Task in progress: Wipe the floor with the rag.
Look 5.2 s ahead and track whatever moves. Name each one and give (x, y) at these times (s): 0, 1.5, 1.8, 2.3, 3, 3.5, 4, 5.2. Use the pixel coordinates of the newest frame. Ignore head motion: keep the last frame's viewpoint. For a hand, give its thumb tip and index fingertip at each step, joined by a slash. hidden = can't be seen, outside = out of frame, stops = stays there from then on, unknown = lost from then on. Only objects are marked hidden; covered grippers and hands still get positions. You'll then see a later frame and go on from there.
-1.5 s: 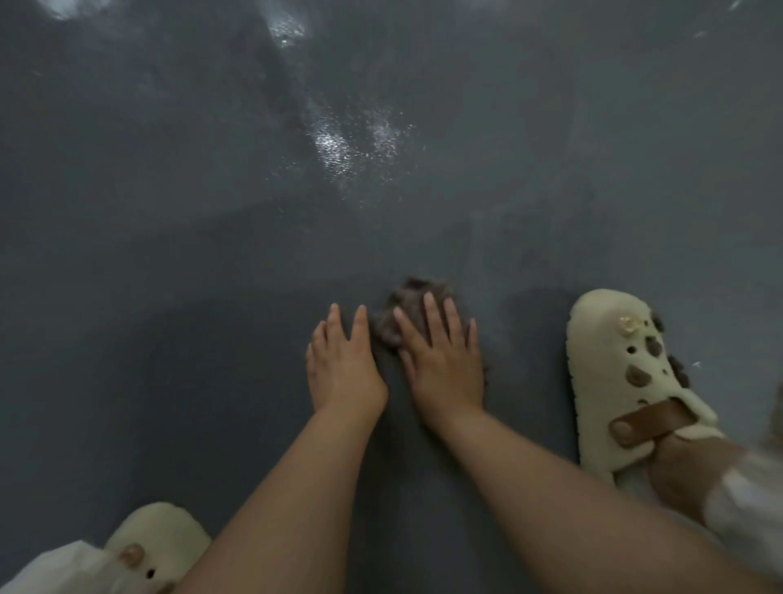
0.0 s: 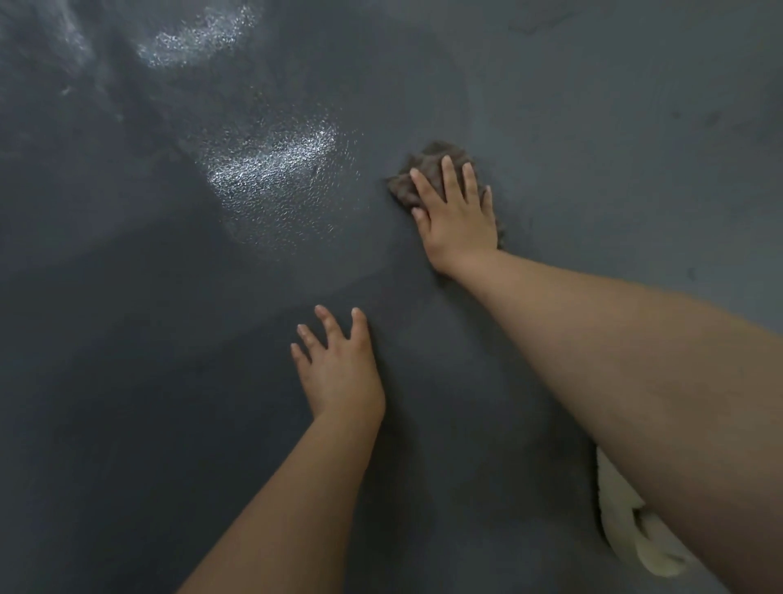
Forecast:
brown rag: (443, 189) (472, 283) (392, 398) (363, 461) (373, 505) (383, 441) (611, 454) (552, 341)
left hand: (363, 372)/(348, 299) (359, 401)/(343, 324) (327, 443)/(320, 367) outside/(292, 505) outside/(349, 519) (348, 504)/(330, 429) (415, 505)/(417, 424) (399, 502)/(416, 426)
right hand: (416, 205)/(418, 166) (436, 297)/(457, 259) (343, 457)/(358, 399) (363, 511)/(356, 445) (389, 592)/(382, 528) (349, 483)/(338, 428) (576, 461)/(611, 435) (513, 341)/(537, 308)

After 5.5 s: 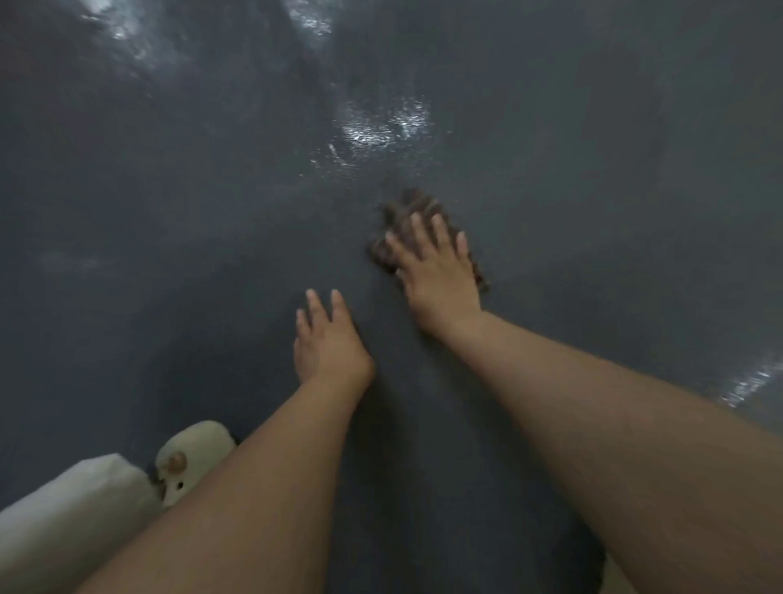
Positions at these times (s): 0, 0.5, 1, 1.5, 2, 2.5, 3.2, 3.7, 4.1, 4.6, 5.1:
brown rag: (422, 235) (448, 162) (332, 165) (270, 229) (415, 192) (313, 418) (339, 404) (260, 522) (244, 582) (294, 456) (317, 377)
left hand: (357, 346)/(329, 283) (363, 377)/(322, 288) (357, 377)/(324, 289) (352, 362)/(328, 297) (333, 393)/(312, 315) (283, 471)/(246, 427) (291, 514)/(259, 452) outside/(133, 584) outside/(183, 566) (317, 441)/(287, 387) (344, 378)/(316, 329)
right hand: (398, 264)/(388, 223) (426, 179)/(432, 140) (327, 186)/(315, 154) (258, 246)/(230, 225) (417, 220)/(405, 182) (305, 477)/(296, 442) (327, 441)/(319, 389) (286, 582)/(244, 498) outside/(310, 560) (324, 408)/(328, 377) (338, 298)/(346, 273)

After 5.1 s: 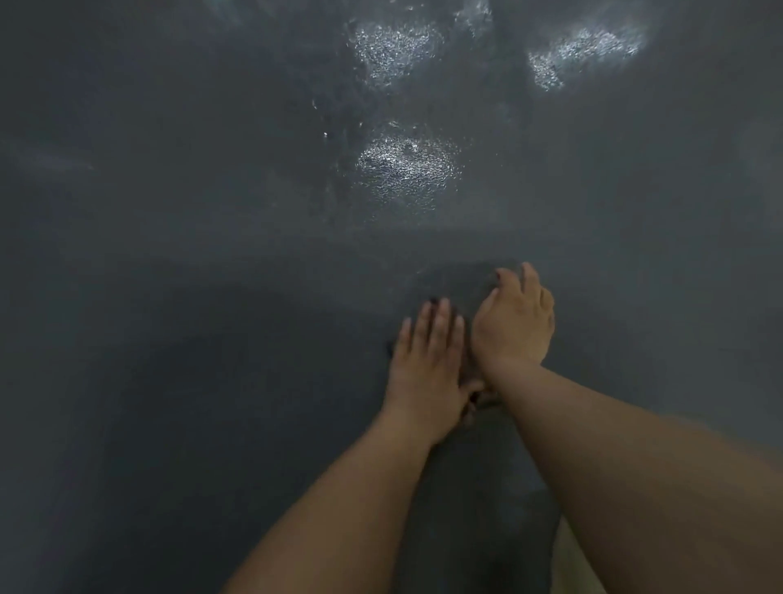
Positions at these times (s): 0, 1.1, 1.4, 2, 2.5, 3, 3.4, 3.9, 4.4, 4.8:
brown rag: (440, 359) (249, 242) (310, 230) (139, 285) (178, 301) (34, 427) (222, 404) (141, 448) (286, 479) (182, 445)
left hand: (476, 369)/(452, 312) (290, 239)/(247, 205) (359, 239)/(331, 194) (176, 273)/(130, 246) (237, 303)/(191, 265) (76, 398)/(8, 405) (287, 407)/(251, 367) (188, 437)/(132, 418) (349, 493)/(305, 455) (236, 440)/(183, 403)
right hand: (499, 290)/(503, 269) (413, 288)/(426, 245) (407, 286)/(424, 245) (278, 308)/(284, 260) (281, 318)/(287, 268) (278, 325)/(286, 275) (298, 345)/(302, 304) (295, 387)/(292, 352) (324, 422)/(324, 385) (302, 439)/(315, 392)

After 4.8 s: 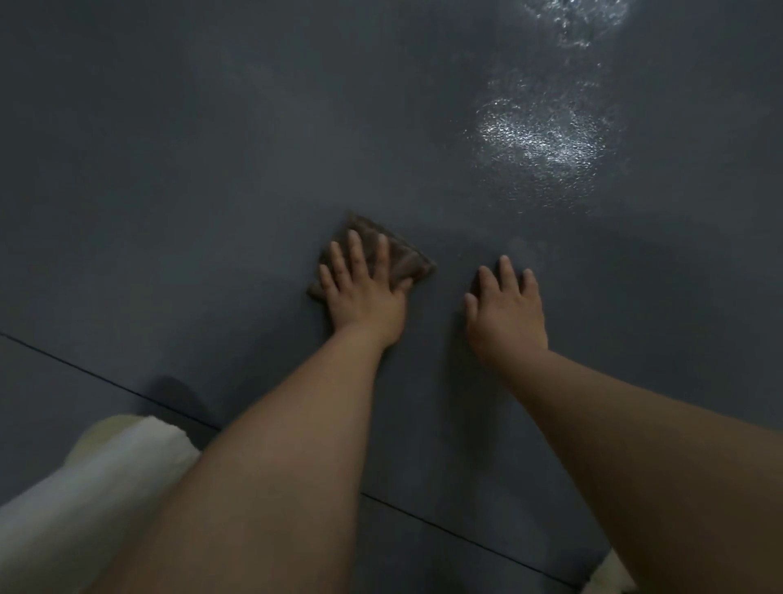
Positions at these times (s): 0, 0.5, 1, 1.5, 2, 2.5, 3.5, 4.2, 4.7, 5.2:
brown rag: (367, 263) (361, 322) (268, 305) (358, 379) (263, 404) (445, 450) (530, 252) (528, 207) (426, 195) (428, 167)
left hand: (406, 276)/(376, 231) (410, 331)/(377, 291) (304, 305)/(267, 277) (404, 406)/(381, 368) (311, 400)/(269, 380) (466, 502)/(463, 459) (416, 410)/(383, 315) (410, 408)/(382, 315) (409, 405)/(382, 313) (342, 356)/(301, 284)
right hand: (468, 289)/(483, 261) (458, 297)/(473, 258) (443, 317)/(463, 275) (441, 321)/(461, 280) (429, 345)/(447, 303) (453, 367)/(453, 325) (490, 269)/(491, 231) (486, 216)/(489, 185) (384, 212)/(376, 185) (401, 181)/(401, 147)

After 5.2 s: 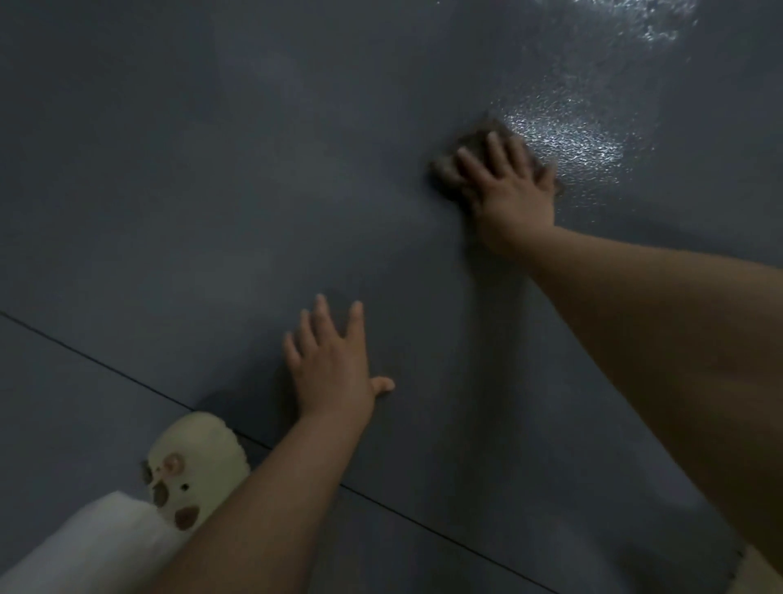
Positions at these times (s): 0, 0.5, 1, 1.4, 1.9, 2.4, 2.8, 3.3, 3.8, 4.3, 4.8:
brown rag: (493, 169) (409, 201) (304, 340) (449, 265) (506, 412) (655, 311) (605, 401) (747, 370) (620, 496) (715, 428) (689, 448)
left hand: (394, 371)/(352, 291) (381, 377)/(338, 314) (253, 340)/(242, 313) (386, 377)/(382, 327) (439, 419)/(448, 356) (511, 481)/(513, 368) (498, 459)/(516, 373) (501, 486)/(513, 373) stops
right hand: (463, 183)/(463, 146) (370, 213)/(375, 174) (280, 403)/(268, 358) (456, 291)/(441, 256) (455, 456)/(474, 413) (615, 326)/(639, 288) (545, 424)/(562, 394) (704, 378)/(734, 345) (553, 508)/(582, 479) (696, 437)/(744, 413) (593, 497)/(606, 471)

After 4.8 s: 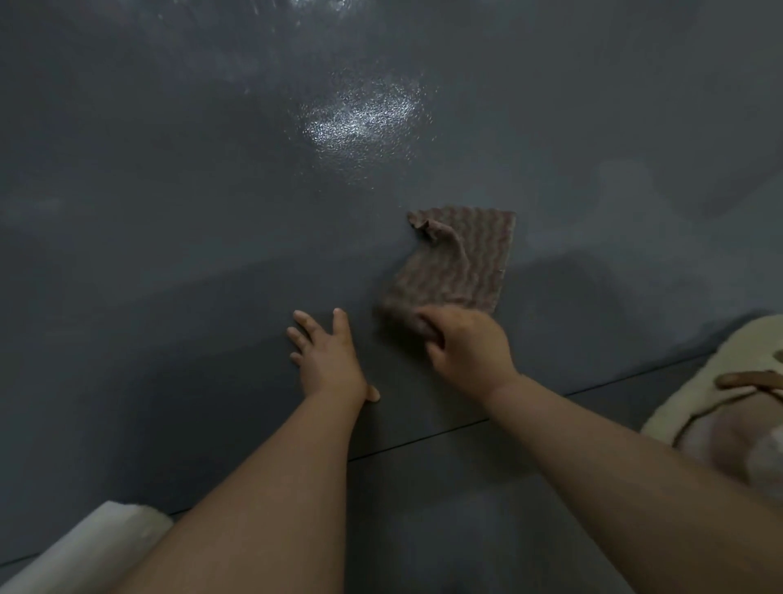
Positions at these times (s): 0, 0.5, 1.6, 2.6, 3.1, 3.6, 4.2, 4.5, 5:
brown rag: (455, 267) (456, 268) (517, 260) (687, 175) (724, 220) outside (708, 318) (597, 339) (704, 275)
left hand: (377, 390)/(334, 305) (377, 390)/(336, 307) (487, 303)/(456, 235) (577, 308)/(569, 239) (585, 323)/(565, 247) (585, 324)/(563, 248) (567, 321)/(564, 246) (511, 346)/(495, 289) (488, 413)/(459, 323)
right hand: (430, 347)/(424, 323) (479, 215)/(500, 190) (474, 275)/(473, 241) (636, 172)/(658, 144) (677, 220)/(697, 195) (769, 164)/outside (658, 314)/(684, 289) (558, 364)/(549, 336) (660, 272)/(673, 243)

